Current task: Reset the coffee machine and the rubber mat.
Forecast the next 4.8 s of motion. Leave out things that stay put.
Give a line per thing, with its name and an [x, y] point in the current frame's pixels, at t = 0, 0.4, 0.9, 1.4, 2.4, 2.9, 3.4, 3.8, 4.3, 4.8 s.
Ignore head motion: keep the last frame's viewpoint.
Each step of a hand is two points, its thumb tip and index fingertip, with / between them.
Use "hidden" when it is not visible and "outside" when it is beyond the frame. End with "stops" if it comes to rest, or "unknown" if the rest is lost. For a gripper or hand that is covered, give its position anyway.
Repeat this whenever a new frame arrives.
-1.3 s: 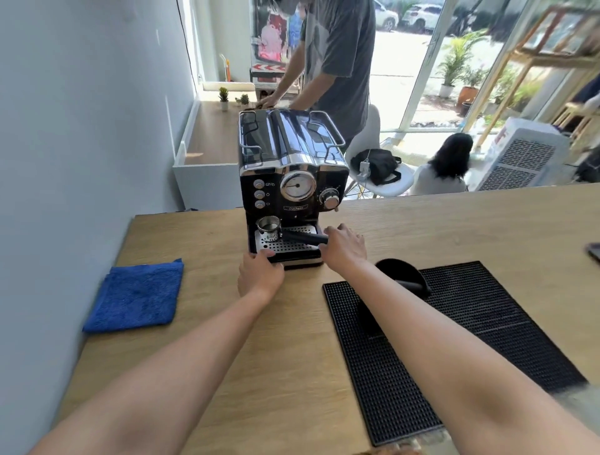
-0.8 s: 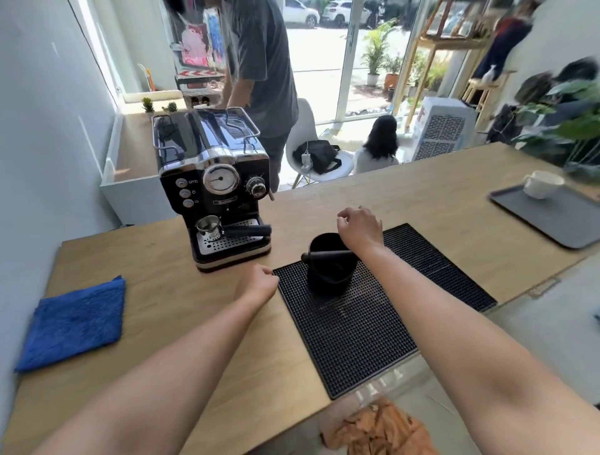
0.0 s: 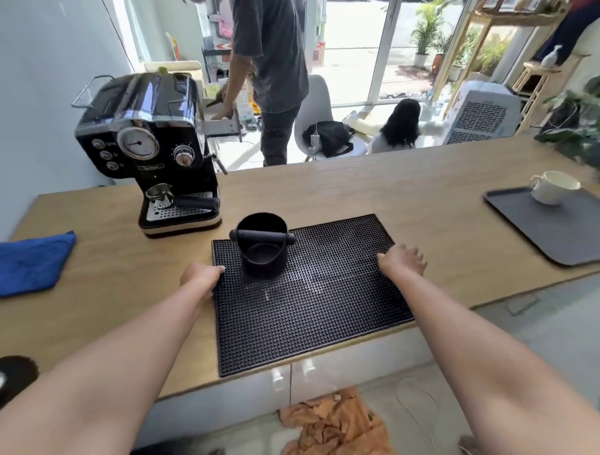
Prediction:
black rubber bar mat: [309, 286] [311, 286] [272, 289] [201, 303] [190, 309] [192, 309] stops
black knock box: [262, 243] [262, 243] [262, 243] [262, 243] [262, 243] [262, 243] [262, 243] [262, 243] [126, 267] [210, 250]
left hand: [227, 268]/[219, 276] [227, 273]/[224, 273] [184, 277]/[176, 277] [106, 291]/[101, 291] [89, 300]/[79, 306] [84, 303]/[81, 308] [78, 300]/[79, 303] [84, 293]/[86, 279] [70, 257]/[98, 252] [162, 245]/[174, 237]
right hand: [383, 252]/[404, 250] [390, 250]/[401, 252] [356, 246]/[361, 248] [291, 258]/[299, 261] [279, 273]/[285, 282] [279, 274]/[293, 271] [282, 275]/[294, 269] [193, 258]/[197, 253] [137, 257]/[145, 256] [226, 233]/[225, 231]

